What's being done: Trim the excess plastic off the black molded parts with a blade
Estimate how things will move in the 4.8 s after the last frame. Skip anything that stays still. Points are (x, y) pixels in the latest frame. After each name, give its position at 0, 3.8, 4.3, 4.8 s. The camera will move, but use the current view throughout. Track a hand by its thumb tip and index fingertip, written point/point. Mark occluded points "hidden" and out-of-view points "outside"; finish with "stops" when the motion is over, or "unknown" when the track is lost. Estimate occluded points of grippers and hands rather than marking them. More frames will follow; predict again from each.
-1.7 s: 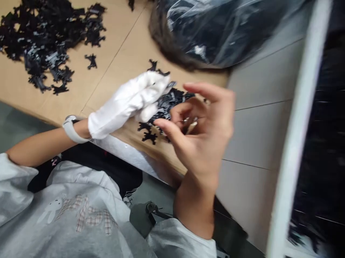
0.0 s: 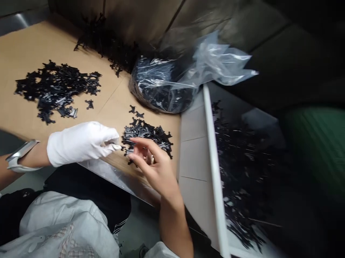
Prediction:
metal trimming blade: (149, 157) (162, 144) hidden hidden
right hand: (130, 150)/(129, 143) (158, 141)/(146, 137) (142, 145)/(138, 133) (149, 142)/(143, 136)

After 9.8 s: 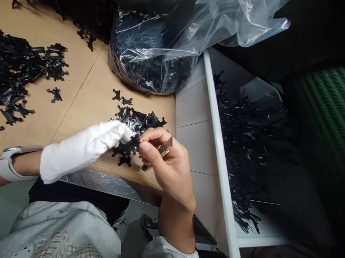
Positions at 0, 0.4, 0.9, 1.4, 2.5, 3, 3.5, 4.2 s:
metal trimming blade: (159, 153) (146, 143) (139, 148) (131, 153) (147, 153) (153, 150) (155, 133) (152, 157)
black molded plastic part: (128, 145) (131, 138) (131, 140) (124, 135) (126, 143) (127, 138) hidden hidden
right hand: (133, 139)/(137, 149) (140, 145)/(137, 121) (132, 147)/(128, 136) (121, 156)/(123, 139) (116, 149)/(123, 146) (132, 138)/(131, 149) (144, 130)/(143, 135) (129, 135)/(125, 136)

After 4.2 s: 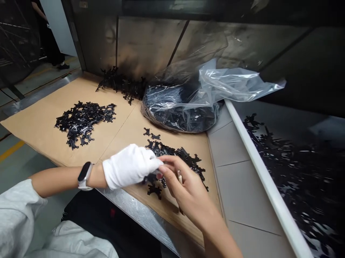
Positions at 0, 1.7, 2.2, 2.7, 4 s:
metal trimming blade: (180, 186) hidden (174, 174) (181, 173) (170, 167)
black molded plastic part: hidden (157, 170) (158, 173) (156, 172) (162, 159)
right hand: (157, 161)/(154, 164) (154, 176)/(156, 156) (155, 174)/(155, 158) (159, 162)/(157, 163) (166, 170)/(160, 153)

